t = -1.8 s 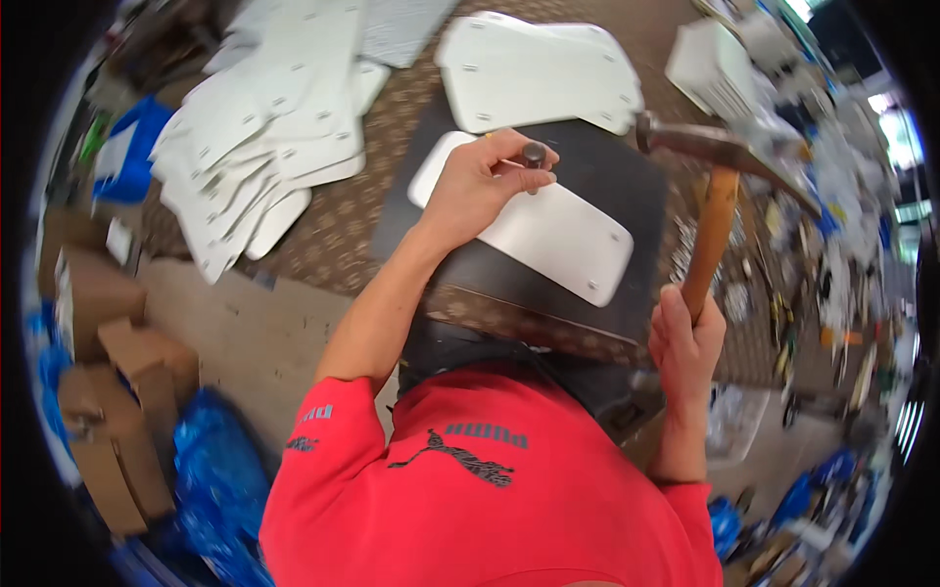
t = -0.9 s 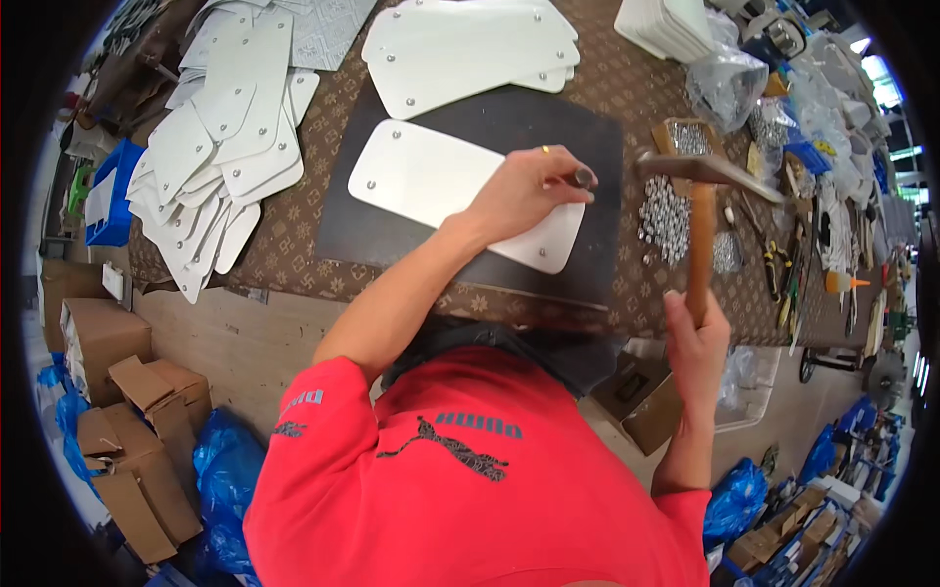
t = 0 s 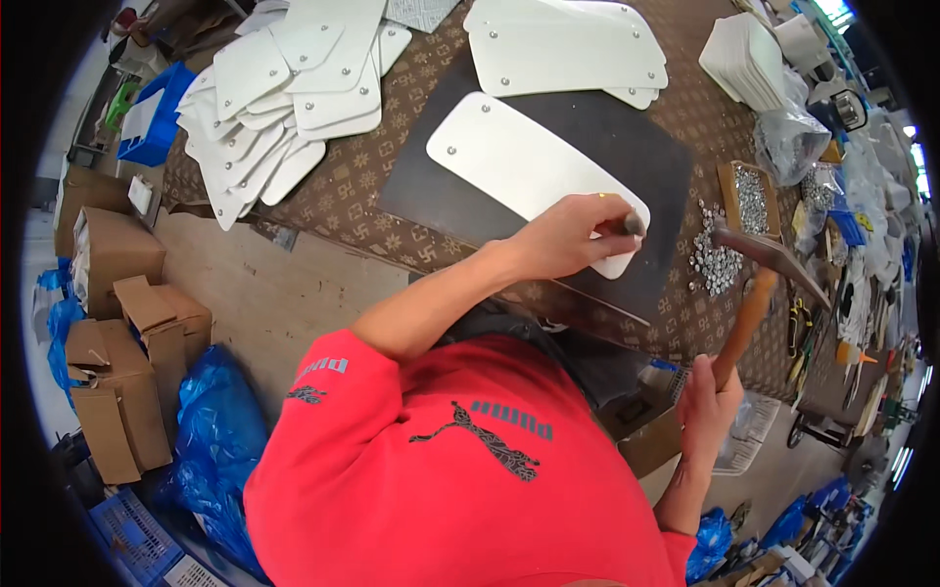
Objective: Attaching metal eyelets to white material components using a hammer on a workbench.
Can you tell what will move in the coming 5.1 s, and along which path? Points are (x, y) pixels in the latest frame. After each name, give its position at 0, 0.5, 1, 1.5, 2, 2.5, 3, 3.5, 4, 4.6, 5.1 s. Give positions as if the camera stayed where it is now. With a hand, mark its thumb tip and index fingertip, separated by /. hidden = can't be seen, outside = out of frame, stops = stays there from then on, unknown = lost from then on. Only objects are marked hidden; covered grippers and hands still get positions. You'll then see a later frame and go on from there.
wooden-handled hammer: (754, 305) (735, 272) (722, 266) (721, 267) (734, 271) (730, 264) (723, 264) (730, 271) (731, 222) (880, 170) (613, 144)
metal setting punch: (629, 225) (473, 117) (501, 103) (526, 91) (534, 24) hidden hidden hidden (419, 95) (482, 97) (443, 132)
white studded panel: (532, 176) (544, 196) (553, 107) (556, 58) (568, 5) stops
white studded panel: (250, 70) (250, 70) (250, 70) (250, 70) (250, 70) (232, 64) (250, 50) (534, 177) stops
left hand: (629, 250)/(630, 231) (468, 148)/(490, 104) (463, 51)/(454, 35) (536, 96)/(540, 58) (532, 29)/(528, 7) (294, 82)/(249, 75) (193, 87)/(199, 82) (413, 168)/(443, 156) (428, 101)/(430, 83) (480, 115)/(483, 103) (452, 151)/(454, 137)
right hand: (693, 359)/(697, 369) (694, 293)/(690, 310) (683, 291)/(680, 304) (679, 292)/(677, 305) (692, 292)/(689, 313) (691, 287)/(687, 307) (687, 289)/(684, 304) (687, 289)/(684, 307) (685, 268)/(683, 288) (668, 144)/(675, 160) (600, 241)/(608, 262)

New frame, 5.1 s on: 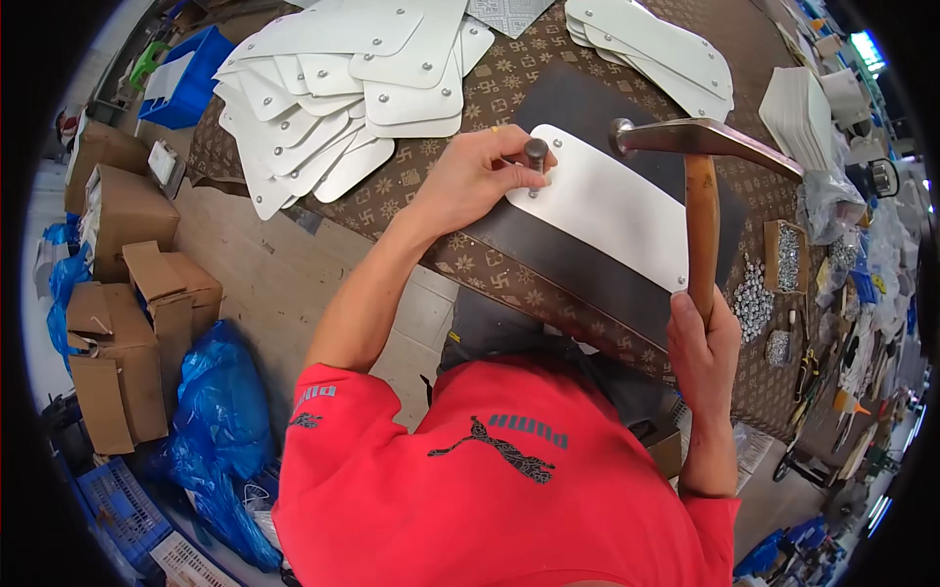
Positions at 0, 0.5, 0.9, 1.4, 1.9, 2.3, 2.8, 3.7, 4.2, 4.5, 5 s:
wooden-handled hammer: (702, 205) (677, 214) (842, 309) (768, 286) (864, 424) (773, 336) (758, 314) stops
metal setting punch: (536, 154) (557, 178) (717, 207) (713, 218) (694, 259) (706, 265) (546, 140) (381, 54) hidden hidden hidden
white studded panel: (609, 205) (609, 205) (609, 205) (609, 205) (609, 205) (609, 205) (610, 216) (670, 42) stops
white studded panel: (332, 31) (332, 31) (332, 31) (332, 31) (332, 31) (332, 31) (332, 31) (332, 31) (332, 31) (332, 31) (361, 21)
white studded panel: (411, 51) (411, 51) (411, 51) (411, 51) (411, 51) (411, 51) (411, 51) (411, 51) (411, 51) (411, 51) outside
left hand: (543, 176)/(546, 161) (544, 194)/(552, 183) (710, 217)/(718, 212) (704, 231)/(713, 225) (677, 269)/(692, 266) (695, 276)/(701, 266) (543, 169)/(550, 125) (405, 70)/(368, 44) (473, 96)/(442, 61) (461, 74)/(451, 49) (460, 45)/(454, 39)
right hand: (676, 295)/(677, 314) (672, 294)/(679, 315) (788, 354)/(773, 367) (745, 338)/(742, 354) (815, 418)/(802, 433) (739, 372)/(729, 387) (728, 338)/(719, 357) stops

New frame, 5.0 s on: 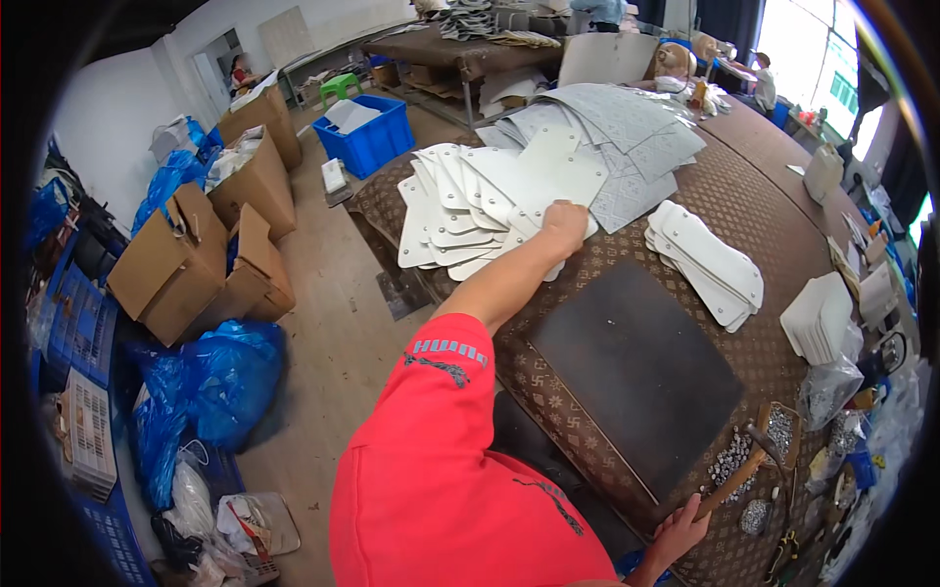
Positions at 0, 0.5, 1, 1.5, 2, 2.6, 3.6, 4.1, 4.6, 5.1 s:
wooden-handled hammer: (739, 475) (743, 486) (739, 473) (746, 474) (746, 477) (741, 478) (835, 402) (699, 389) (816, 413) (667, 384)
metal setting punch: hidden hidden hidden hidden hidden hidden (634, 313) (602, 326) (601, 333) (606, 340)
white studded panel: (526, 179) (520, 175) (630, 322) (610, 330) (610, 330) (621, 372) (634, 378) stops
white studded panel: (577, 179) (580, 171) (598, 270) (609, 212) (558, 185) (555, 218) stops
left hand: (577, 224)/(575, 219) (568, 199)/(570, 195) (571, 338)/(596, 330) (582, 199)/(604, 179) (601, 248)/(606, 229) (599, 398)/(614, 381) (627, 324)/(633, 317) (600, 342)/(608, 334) stops
right hand: (702, 494)/(691, 511) (704, 497)/(692, 514) (704, 502)/(692, 517) (708, 487)/(696, 499) (710, 485)/(697, 497) (707, 494)/(697, 513) (754, 389)/(736, 394) (662, 446)/(657, 459) (771, 432)/(745, 454) (645, 441)/(645, 456)

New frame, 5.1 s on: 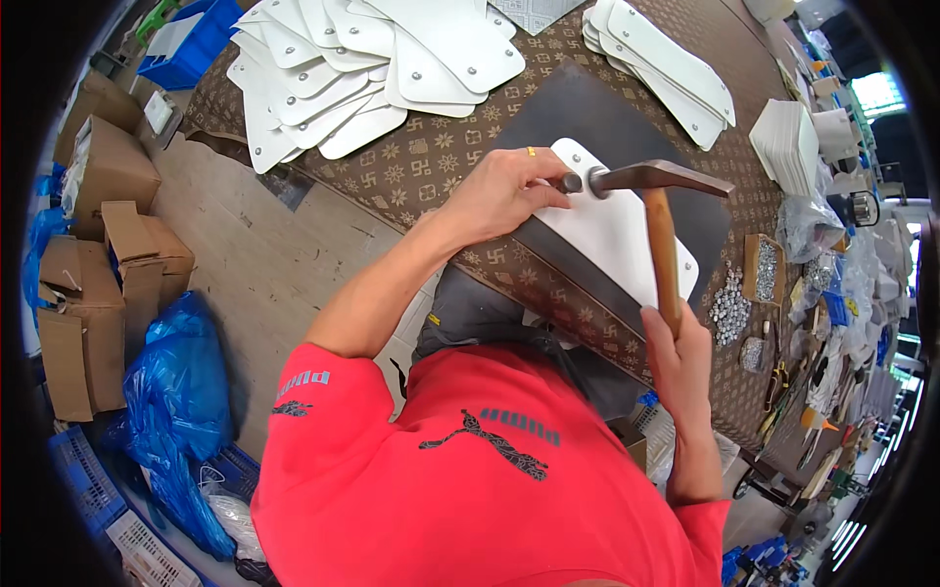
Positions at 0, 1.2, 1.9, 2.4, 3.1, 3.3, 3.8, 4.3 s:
wooden-handled hammer: (661, 235) (769, 374) (721, 374) (740, 335) (735, 337) (736, 342) (733, 331) (739, 344)
metal setting punch: (568, 183) (710, 265) hidden hidden hidden outside hidden hidden
white studded panel: (617, 227) (617, 227) (617, 227) (614, 241) (698, 48) (686, 40) stops
white studded panel: (455, 32) (455, 32) (455, 32) (455, 32) (455, 32) (455, 32) (447, 36) (605, 175)
left hand: (557, 197)/(568, 184) (704, 276)/(710, 270) (666, 312)/(684, 305) (566, 190)/(592, 144) outside (524, 14)/outside (440, 100)/(459, 72) (637, 248)/(647, 238)
right hand: (649, 311)/(652, 329) (718, 399)/(709, 412) (690, 413)/(684, 428) (708, 353)/(701, 373) (701, 351)/(693, 370) (702, 353)/(693, 371) (702, 349)/(693, 364) (703, 356)/(695, 371)

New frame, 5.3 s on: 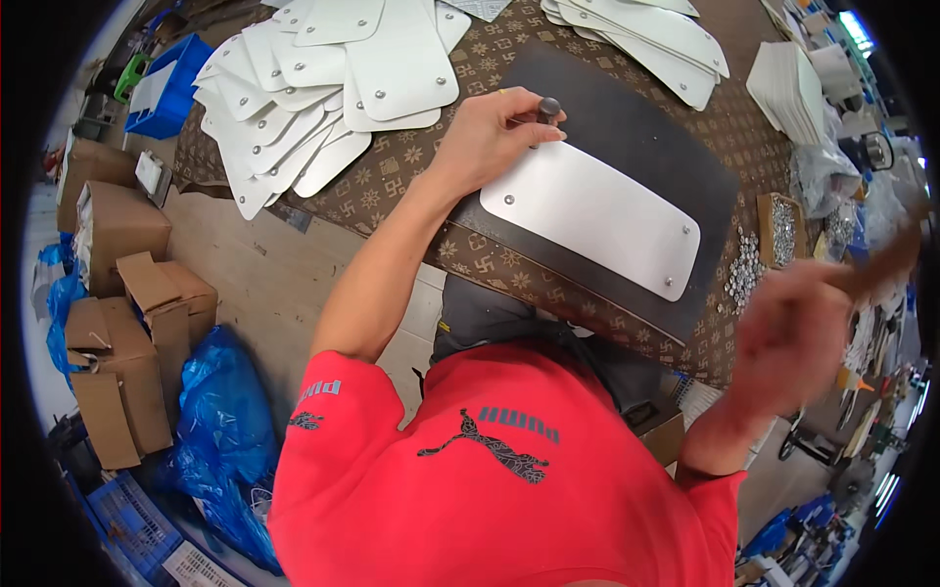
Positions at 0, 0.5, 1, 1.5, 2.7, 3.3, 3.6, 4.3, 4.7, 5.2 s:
wooden-handled hammer: (886, 264) (724, 201) (604, 210) (872, 334) (732, 347) (769, 313) (758, 307) (761, 309) stops
metal setting punch: (546, 112) (512, 132) (518, 179) (704, 197) (685, 277) (525, 123) (553, 20) hidden hidden (508, 189)
white studded panel: (592, 216) (592, 216) (592, 216) (592, 216) (592, 216) (588, 207) (639, 97) outside stops
white studded panel: (342, 15) (342, 15) (342, 15) (342, 15) (342, 15) (342, 15) (342, 15) outside outside (608, 197)
left hand: (555, 136)/(553, 120) (529, 159)/(530, 144) (522, 201)/(528, 187) (708, 215)/(711, 204) (681, 286)/(692, 279) (524, 165)/(525, 122) (572, 62)/(547, 33) (365, 15)/(362, 16) (385, 9)/outside (525, 206)/(530, 175)
right hand: (790, 276)/(778, 287) (694, 284)/(688, 306) (627, 293)/(640, 309) (809, 374)/(787, 389) (728, 421)/(726, 424) (734, 343)/(724, 359) (728, 332)/(721, 344) (732, 329)/(722, 344) (732, 322)/(723, 341) (735, 338)/(727, 353)

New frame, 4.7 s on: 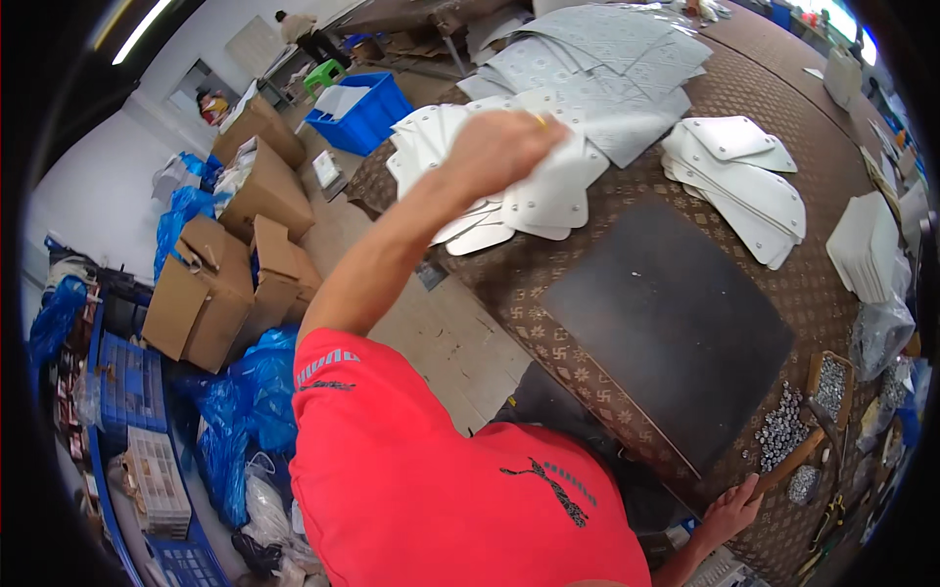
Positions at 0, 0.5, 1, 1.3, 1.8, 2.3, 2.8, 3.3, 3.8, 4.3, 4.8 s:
wooden-handled hammer: (793, 459) (791, 463) (745, 360) (871, 419) (752, 342) (685, 348) (864, 451) (796, 413) hidden (788, 458) (783, 469)
metal setting punch: hidden (597, 302) (636, 248) (645, 251) (613, 274) (617, 297) (757, 329) (760, 343) (745, 387) (707, 322) (682, 224)
white studded panel: (526, 120) (671, 329) (670, 332) (670, 332) (670, 332) (670, 332) (670, 332) (670, 332) (670, 332) (670, 332) (702, 280)
left hand: (545, 143)/(553, 135) (605, 319)/(616, 296) (643, 260)/(647, 249) (646, 266)/(649, 256) (619, 292)/(625, 279) (615, 314)/(625, 303) (759, 344)/(765, 337) (757, 352)/(764, 346) (737, 400)/(750, 397) (711, 355)/(719, 330) (682, 249)/(675, 230)
right hand: (756, 474)/(742, 491) (753, 488)/(740, 501) (712, 414)/(707, 429) (792, 374)/(773, 389) (711, 411)/(703, 430) (668, 417)/(671, 429) (791, 495)/(777, 498) (760, 460)/(756, 473) (789, 565)/(776, 567) (745, 494)/(728, 511) (748, 488)/(730, 501)

